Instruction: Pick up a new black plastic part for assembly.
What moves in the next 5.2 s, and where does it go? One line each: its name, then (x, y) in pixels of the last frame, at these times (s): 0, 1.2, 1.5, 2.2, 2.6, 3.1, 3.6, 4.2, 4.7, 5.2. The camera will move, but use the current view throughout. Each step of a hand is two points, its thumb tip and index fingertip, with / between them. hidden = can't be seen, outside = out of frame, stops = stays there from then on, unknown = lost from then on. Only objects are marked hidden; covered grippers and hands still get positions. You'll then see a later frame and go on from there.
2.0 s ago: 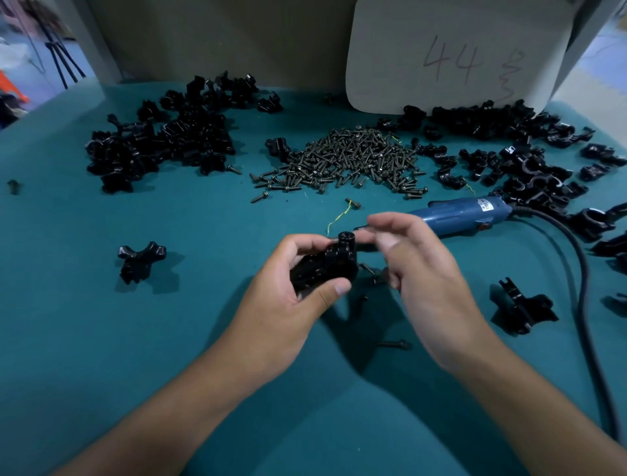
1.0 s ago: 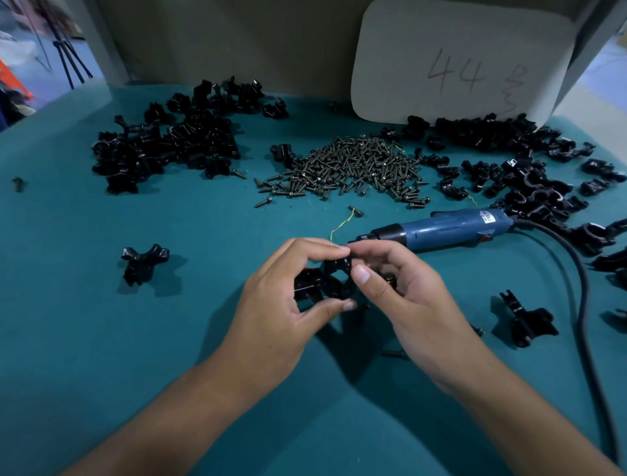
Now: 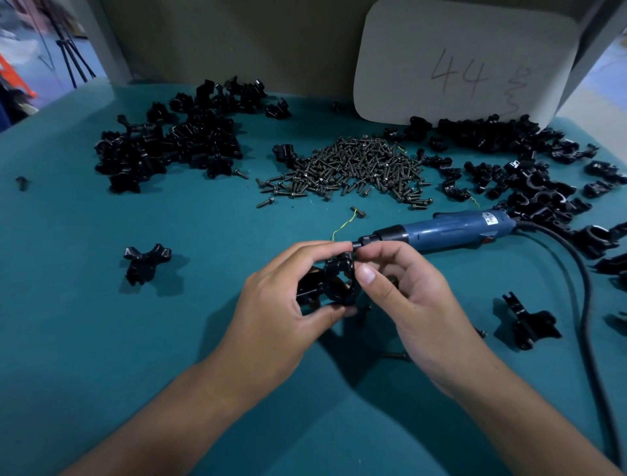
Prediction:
black plastic bracket body: (318, 283) (321, 288) (319, 283) (320, 282) (319, 283) (320, 284) (318, 285) (320, 286) (324, 293) (326, 297)
black plastic clamp cap: (351, 275) (354, 274) (358, 271) (356, 271) (355, 271) (357, 272) (356, 272) (357, 275) (366, 282) (368, 286)
metal screw: hidden hidden hidden hidden hidden hidden hidden hidden (371, 260) (370, 274)
left hand: (354, 306)/(349, 245) (362, 299)/(327, 255) (357, 301)/(335, 250) (357, 300)/(336, 226) (361, 298)/(336, 239) (361, 295)/(339, 245) (358, 296)/(335, 245) (360, 295)/(337, 246) (362, 298)/(341, 251) (366, 306)/(349, 257)
right hand: (365, 274)/(354, 258) (365, 269)/(347, 258) (370, 267)/(351, 258) (370, 269)/(353, 257) (363, 264)/(349, 259) (365, 266)/(352, 254) (379, 261)/(364, 253) (399, 247)/(382, 228) (375, 272)/(397, 240) (384, 285)/(392, 264)

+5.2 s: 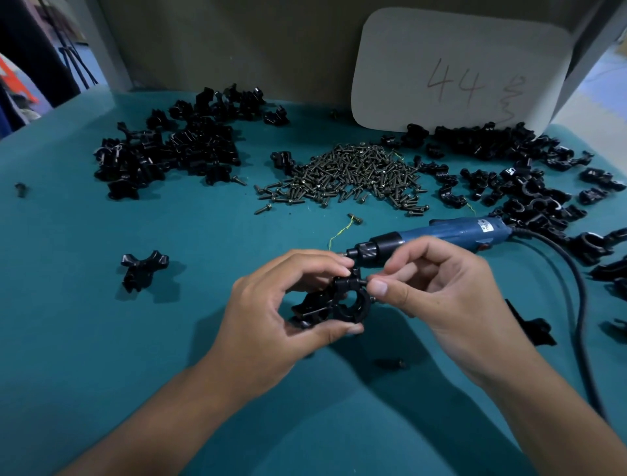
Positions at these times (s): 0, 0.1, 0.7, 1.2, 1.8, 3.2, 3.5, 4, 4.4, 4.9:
black plastic bracket body: (321, 305) (323, 306) (327, 313) (329, 313) (319, 298) (324, 308) (319, 297) (315, 289) (325, 304) (325, 306)
metal screw: (363, 283) (365, 285) (371, 294) (370, 293) (363, 276) hidden (365, 274) (362, 268) hidden hidden
left hand: (360, 315)/(344, 265) (361, 318)/(345, 269) (365, 327)/(352, 277) (364, 331)/(354, 279) (353, 320)/(341, 266) (362, 323)/(351, 270) (357, 315)/(343, 260) (354, 310)/(342, 256) (359, 330)/(354, 271) (360, 333)/(356, 276)
right hand: (377, 294)/(386, 272) (378, 298)/(388, 274) (378, 297)/(375, 295) (376, 292)/(376, 295) (374, 284)/(363, 273) (374, 270)/(388, 306) (379, 268)/(369, 273) (368, 273)/(364, 271) (374, 267)/(390, 305) (381, 274)/(391, 312)

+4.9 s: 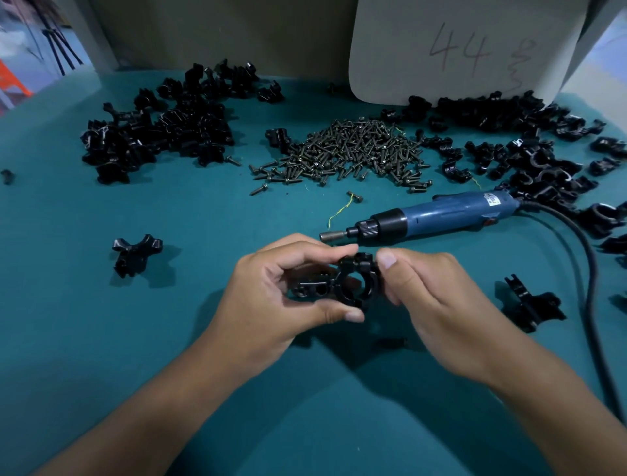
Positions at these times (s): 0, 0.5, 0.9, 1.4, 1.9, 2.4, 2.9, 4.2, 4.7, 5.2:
black plastic bracket body: (324, 286) (332, 266) (326, 276) (313, 268) (319, 271) (311, 263) (312, 269) hidden (498, 269) (498, 269)
black plastic clamp cap: (371, 277) (372, 252) (366, 264) (347, 256) (356, 263) (348, 254) (352, 260) (477, 214) (440, 216) (368, 240)
black plastic bracket body: (112, 173) (112, 173) (112, 173) (112, 173) (112, 173) (112, 173) (112, 173) (115, 157) (251, 186) (308, 266)
metal screw: hidden hidden hidden (358, 256) (365, 266) (360, 260) (405, 237) hidden (465, 206) (417, 223)
left hand: (361, 312)/(356, 253) (352, 274)/(362, 235) (353, 286)/(358, 257) (356, 278)/(339, 237) (353, 287)/(341, 242) (351, 278)/(335, 234) (363, 292)/(340, 253) (135, 168)/(97, 154) (229, 176)/(250, 183) (294, 226)/(323, 250)
right hand: (383, 249)/(394, 290) (384, 233)/(367, 286) (374, 246)/(374, 297) (357, 255)/(368, 260) (373, 252)/(368, 292) (363, 261)/(372, 285) (387, 235)/(386, 264) (457, 215)/(465, 221) (415, 231)/(429, 218) (369, 249)/(375, 232)

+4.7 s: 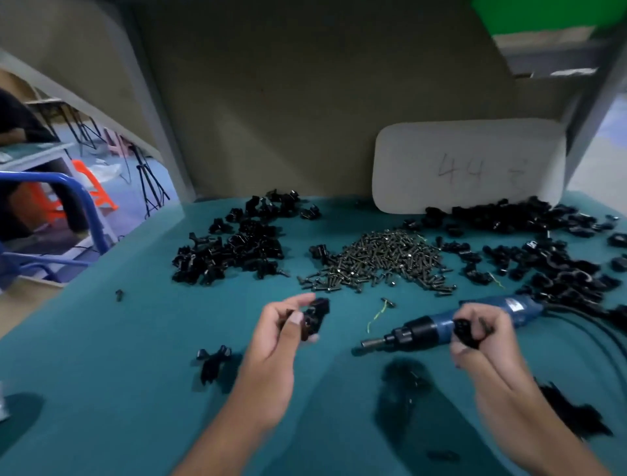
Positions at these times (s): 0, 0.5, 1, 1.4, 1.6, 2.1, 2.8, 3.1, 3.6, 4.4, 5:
black plastic clamp cap: (465, 333) (406, 362) (403, 372) (393, 378) (399, 371) (401, 373) (400, 376) (402, 369) (400, 376) (403, 373) (402, 372)
black plastic bracket body: (312, 317) (361, 386) (362, 358) (376, 385) (374, 386) (359, 377) (352, 364) (363, 374) (371, 383) (361, 384) (359, 383)
metal screw: (485, 325) (443, 349) (444, 354) (435, 359) (443, 356) (445, 354) (442, 357) (452, 356) stops
left hand: (297, 310)/(309, 310) (347, 350)/(370, 367) (363, 370)/(374, 342) (382, 388)/(389, 375) (387, 404)/(386, 349) (377, 390)/(378, 356) (358, 360)/(372, 352) (360, 366)/(374, 356) (384, 390)/(382, 364) (377, 387)/(384, 372) (380, 389)/(382, 362)
right hand: (447, 343)/(455, 337) (408, 372)/(411, 354) (402, 377)/(425, 373) (394, 392)/(424, 375) (404, 380)/(432, 370) (401, 380)/(438, 366) (402, 387)/(436, 371) (394, 383)/(441, 369) (397, 396)/(439, 372) (399, 391)/(441, 370) (402, 386)/(440, 367)

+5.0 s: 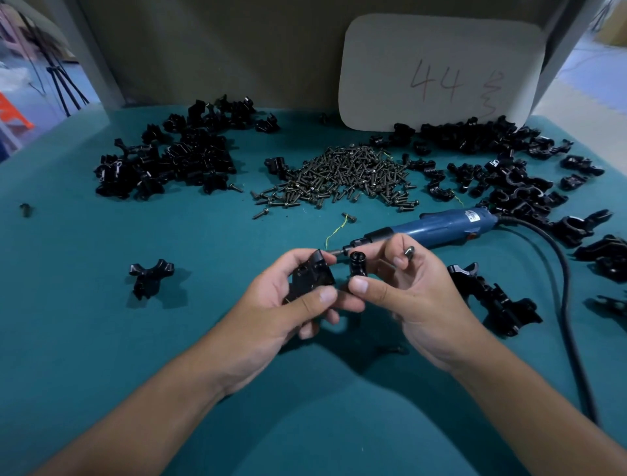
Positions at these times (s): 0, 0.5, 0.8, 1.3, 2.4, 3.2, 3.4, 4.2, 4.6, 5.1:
black plastic clamp cap: (358, 270) (356, 274) (353, 281) (352, 282) (350, 286) (354, 292) (354, 291) (332, 269) (333, 270) (339, 277)
black plastic bracket body: (310, 279) (325, 289) (324, 289) (320, 294) (317, 293) (318, 299) (318, 299) (303, 281) (304, 283) (312, 288)
metal screw: (409, 252) (409, 254) (406, 259) (400, 260) (379, 269) (381, 269) (380, 270) (358, 258) (345, 270) (349, 278)
left hand: (332, 286)/(336, 263) (342, 291)/(351, 261) (342, 294)/(343, 269) (341, 294)/(347, 267) (339, 295)/(343, 264) (349, 300)/(348, 270) (349, 303)/(349, 273) (330, 280)/(327, 260) (333, 283)/(330, 265) (340, 290)/(336, 271)
right hand: (356, 282)/(396, 264) (351, 296)/(397, 269) (350, 310)/(392, 274) (346, 316)/(390, 278) (362, 290)/(343, 257) (371, 302)/(377, 282) (371, 305)/(382, 285) (370, 253)/(356, 251) (352, 271)/(354, 262) (345, 270)/(357, 291)

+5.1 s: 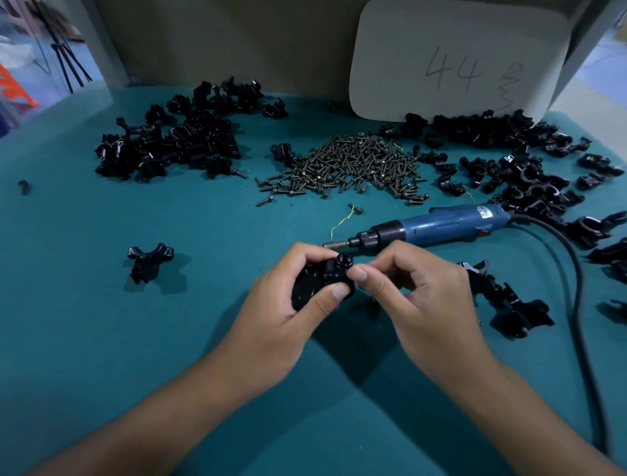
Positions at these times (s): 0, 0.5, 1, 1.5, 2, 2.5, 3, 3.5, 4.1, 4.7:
black plastic clamp cap: (345, 269) (351, 270) (348, 270) (326, 252) (319, 246) (327, 248) (342, 259) (346, 268) (346, 267) (359, 284)
black plastic bracket body: (316, 280) (323, 280) (320, 281) (303, 266) (299, 259) (304, 263) (315, 272) (319, 279) (319, 279) (333, 292)
metal screw: (356, 270) (359, 277) (353, 273) (329, 249) (315, 240) (332, 244) (345, 255) (350, 265) (350, 266) (368, 287)
metal screw: (380, 284) (380, 284) (380, 284) (380, 284) (381, 278) (361, 259) (411, 238) (429, 255) (420, 258) (401, 260)
left hand: (345, 283)/(342, 263) (351, 289)/(348, 270) (350, 281)/(346, 266) (326, 256)/(324, 253) (309, 248)/(321, 246) (319, 252)/(329, 246) (331, 270)/(342, 258) (343, 277)/(345, 260) (344, 276)/(343, 258) (359, 297)/(356, 274)
right hand: (352, 262)/(363, 284) (368, 267)/(377, 297) (363, 266)/(371, 298) (379, 260)/(378, 263) (374, 283)/(371, 263) (373, 260)/(363, 254) (409, 220)/(400, 266) (369, 259)/(416, 268) (358, 261)/(413, 273) (367, 255)/(393, 280)

